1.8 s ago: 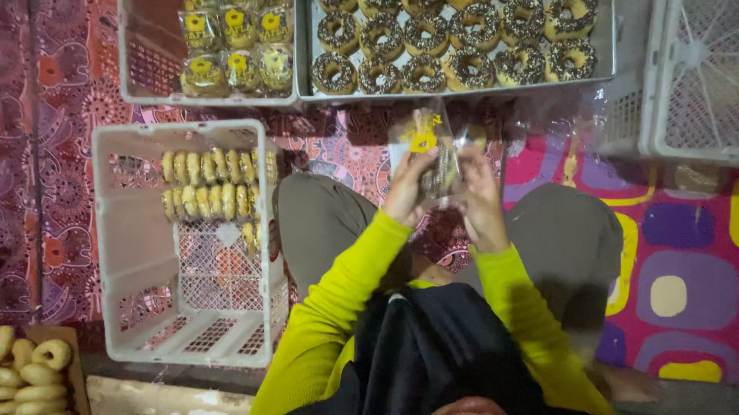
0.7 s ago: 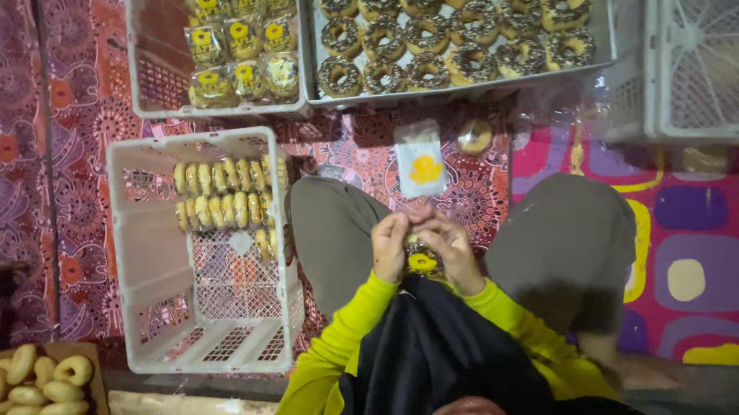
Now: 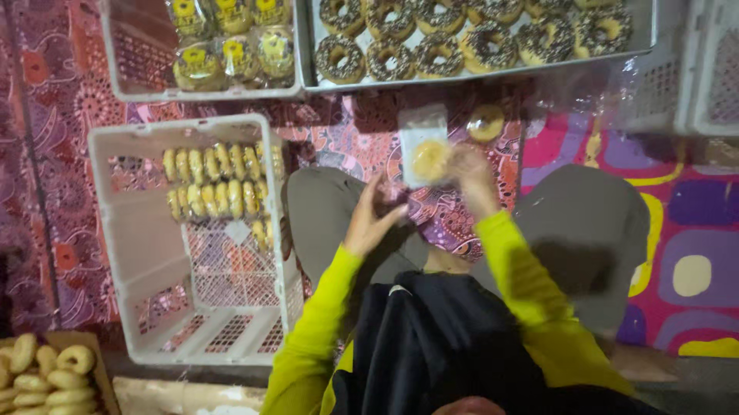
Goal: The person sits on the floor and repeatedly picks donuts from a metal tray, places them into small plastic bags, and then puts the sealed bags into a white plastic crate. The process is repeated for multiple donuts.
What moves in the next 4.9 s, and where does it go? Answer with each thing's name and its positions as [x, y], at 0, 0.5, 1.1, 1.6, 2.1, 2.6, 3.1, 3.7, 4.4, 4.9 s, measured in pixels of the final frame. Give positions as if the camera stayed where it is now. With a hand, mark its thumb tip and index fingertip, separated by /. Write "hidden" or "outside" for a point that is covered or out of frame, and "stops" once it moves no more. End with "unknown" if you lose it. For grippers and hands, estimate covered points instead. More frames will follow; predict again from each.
donut in clear bag: [485, 122] hidden hidden hidden hidden hidden hidden [502, 121] [270, 232] [247, 236]
sprinkled donut in clear bag: [431, 160] [504, 125] [504, 125] [504, 125] [504, 125] [504, 125] [504, 125] [499, 123] [255, 232] [233, 237]
chocolate sprinkle donut: [342, 13] [342, 13] [350, 23] [377, 143] [444, 192] [487, 286] [426, 253] [496, 127] [241, 235] [230, 238]
clear bag with yellow logo: [423, 141] [434, 166] [320, 145] [356, 132] [436, 170] [483, 276] [426, 250] [494, 128] [243, 234] hidden
left hand: [395, 209]/[380, 178] [424, 179]/[407, 136] [298, 142]/[319, 124] [329, 134]/[350, 109] [413, 156]/[447, 148] [474, 258]/[488, 250] [395, 214]/[403, 213] [464, 138]/[459, 124] [279, 243]/[241, 227] [254, 219]/[212, 228]
right hand: [447, 163]/[453, 153] [414, 151]/[420, 147] [378, 49]/outside [403, 170]/[438, 107] [461, 173]/[466, 163] [524, 217]/[524, 204] [435, 215]/[425, 210] [498, 138]/[507, 128] [450, 198]/[435, 179] [510, 139]/[506, 135]

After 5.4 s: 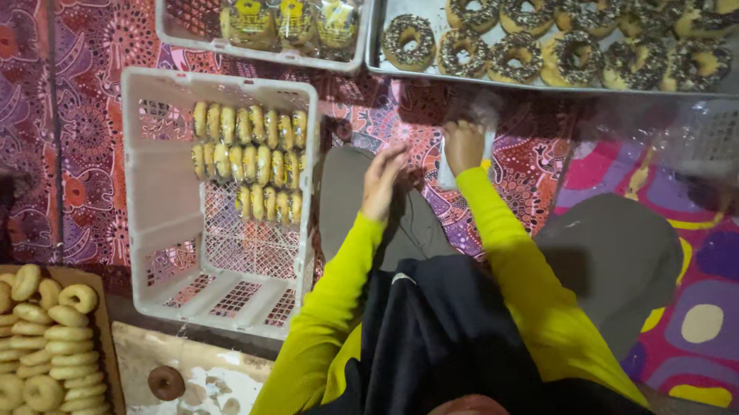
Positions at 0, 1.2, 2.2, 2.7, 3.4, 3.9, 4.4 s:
chocolate sprinkle donut: [409, 43] [409, 43] [451, 139] [504, 228] [453, 264] [413, 196] [543, 139]
clear bag with yellow logo: [468, 150] [435, 146] [435, 123] [506, 221] [453, 264] [412, 196] [543, 139]
clear bag with yellow logo: hidden hidden hidden [492, 171] [492, 171] [492, 171] [489, 153]
left hand: [400, 158]/[403, 145] [406, 156]/[397, 133] [428, 128]/[434, 110] [487, 187]/[504, 175] [441, 223]/[452, 213] [397, 216]/[396, 209] [464, 179]/[456, 128]
right hand: [445, 132]/[449, 131] [432, 207]/[430, 178] [448, 163]/[510, 95] [542, 202]/[533, 183] [467, 233]/[458, 228] [426, 206]/[429, 193] [467, 144]/[470, 139]

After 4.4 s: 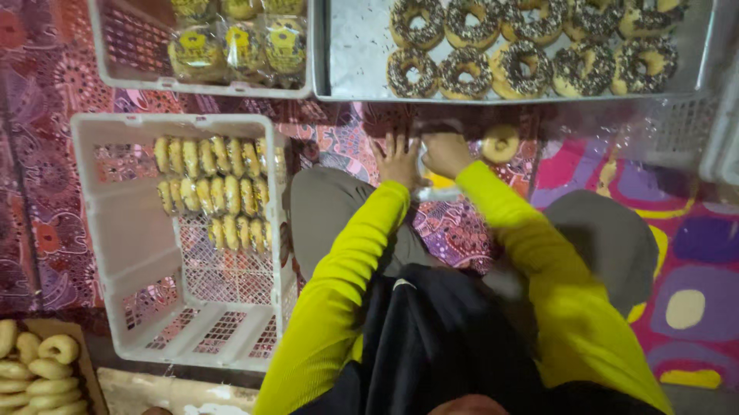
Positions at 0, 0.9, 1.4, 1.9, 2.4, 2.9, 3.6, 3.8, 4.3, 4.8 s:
chocolate sprinkle donut: hidden outside [411, 172] [487, 256] [407, 236] [353, 222] [522, 152] [529, 132] [514, 137] [516, 147]
clear bag with yellow logo: [438, 175] [263, 125] [371, 195] [525, 340] [413, 272] [356, 238] [525, 152] [533, 130] [516, 137] [516, 147]
metal donut tray: [514, 51] [514, 51] [514, 51] [514, 51] [514, 51] [514, 51] outside outside [522, 50] [522, 50]
left hand: [430, 187]/[416, 137] [301, 123]/[326, 105] [394, 150]/[392, 128] [467, 210]/[477, 197] [493, 317]/[516, 309] [334, 244]/[333, 240] [364, 44]/[364, 41] [363, 47]/[362, 46] [408, 153]/[400, 135] [419, 168]/[397, 129]
right hand: [429, 152]/[432, 146] [371, 18]/outside [426, 186]/[472, 130] [514, 225]/[507, 204] [488, 285]/[484, 267] [385, 236]/[384, 225] [523, 159]/[538, 148] [532, 146]/[544, 136] [492, 140]/[511, 130] [417, 161]/[420, 152]

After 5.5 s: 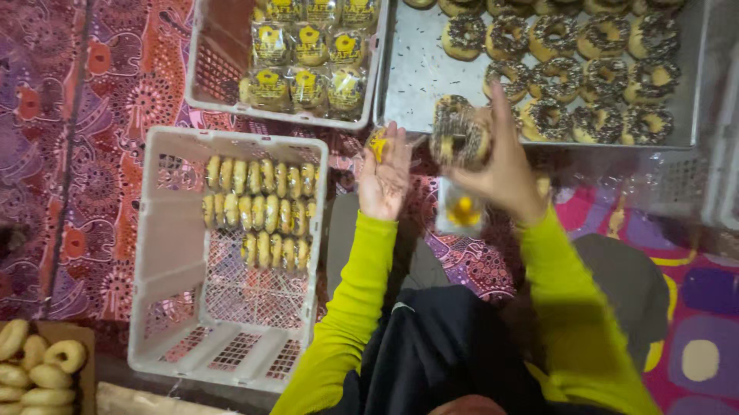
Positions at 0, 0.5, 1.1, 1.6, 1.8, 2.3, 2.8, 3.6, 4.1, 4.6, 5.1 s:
chocolate sprinkle donut: hidden hidden hidden hidden hidden [516, 192] [430, 243] [232, 257] stops
chocolate sprinkle donut: [528, 182] [528, 182] [528, 182] [528, 182] [528, 182] [522, 189] [426, 244] [221, 256] stops
chocolate sprinkle donut: [461, 138] [460, 184] [511, 309] [462, 310] [384, 220] [518, 185] [421, 240] [273, 253] [203, 259] stops
clear bag with yellow logo: [387, 146] [445, 176] [508, 303] [458, 308] [380, 218] [515, 185] [421, 238] hidden hidden hidden hidden
clear bag with yellow logo: [462, 207] [462, 207] [462, 207] [462, 207] [462, 207] [462, 207] [462, 207] [462, 207] [458, 208] [443, 179] [437, 169]
left hand: [366, 147]/[391, 125] [448, 180]/[460, 171] [500, 277]/[502, 267] [442, 264]/[450, 257] [361, 250]/[363, 250] [491, 200]/[482, 188] [419, 260]/[382, 221] [215, 242]/[195, 250] [449, 223]/[437, 177] [418, 184]/[419, 177] [412, 167]/[439, 157]
right hand: [443, 165]/[494, 75] [486, 218]/[513, 183] [520, 280]/[529, 269] [468, 275]/[462, 273] [420, 241]/[415, 236] [528, 195]/[536, 188] [497, 205]/[477, 214] [661, 268]/[642, 253] [465, 198]/[461, 184] [448, 223]/[443, 191] [524, 126]/[579, 73]

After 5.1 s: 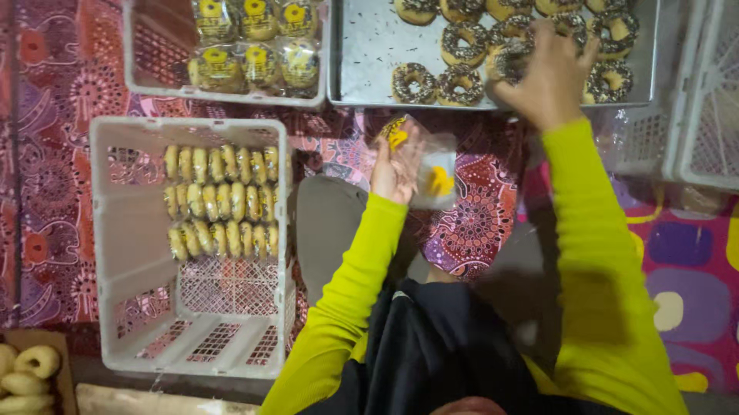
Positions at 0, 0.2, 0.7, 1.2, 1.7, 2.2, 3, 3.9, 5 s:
chocolate sprinkle donut: [509, 76] [471, 180] [469, 196] [462, 208] [465, 281] [370, 228] [492, 161] stops
chocolate sprinkle donut: [512, 37] [512, 37] [512, 37] [512, 37] [512, 37] [512, 37] [512, 37] [524, 50] [475, 284]
clear bag with yellow logo: [400, 138] [407, 150] [448, 175] [465, 211] [468, 281] [370, 229] [492, 161] stops
clear bag with yellow logo: [436, 175] [436, 175] [436, 175] [436, 175] [436, 175] [436, 175] [426, 176] [405, 141] [470, 270]
left hand: [377, 138]/[404, 126] [383, 144]/[408, 131] [440, 168]/[441, 153] [459, 203]/[444, 167] [455, 267]/[474, 265] [344, 230]/[347, 227] [428, 192]/[411, 146] [386, 135]/[415, 122] [463, 240]/[475, 233]
right hand: [483, 89]/[536, 29] [462, 185]/[507, 111] [459, 216]/[524, 168] [482, 204]/[481, 188] [499, 246]/[486, 210] [390, 214]/[385, 211] [426, 159]/[425, 153] [512, 74]/[544, 14] [487, 254]/[482, 237]

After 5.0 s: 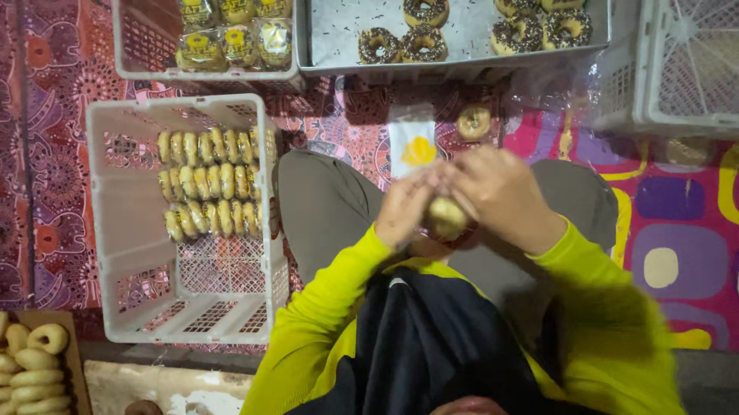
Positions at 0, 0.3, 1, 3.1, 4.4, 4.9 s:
chocolate sprinkle donut: [447, 216] [426, 238] [408, 208] hidden [483, 112] [483, 112]
chocolate sprinkle donut: [426, 10] [426, 10] [426, 10] [437, 3] [456, 194] [431, 219]
clear bag with yellow logo: [447, 211] [429, 234] [410, 211] hidden [483, 112] [483, 112]
clear bag with yellow logo: [413, 144] [413, 144] [413, 144] [356, 112] [454, 192] [431, 220]
left hand: [436, 178]/[449, 173] [431, 205]/[439, 198] [375, 167]/[409, 157] [331, 111]/[352, 101] [437, 156]/[455, 149] [392, 175]/[441, 162]
right hand: [455, 184]/[449, 166] [472, 170]/[473, 153] [400, 200]/[401, 187] [422, 33]/outside [465, 167]/[458, 159] [418, 213]/[416, 207]

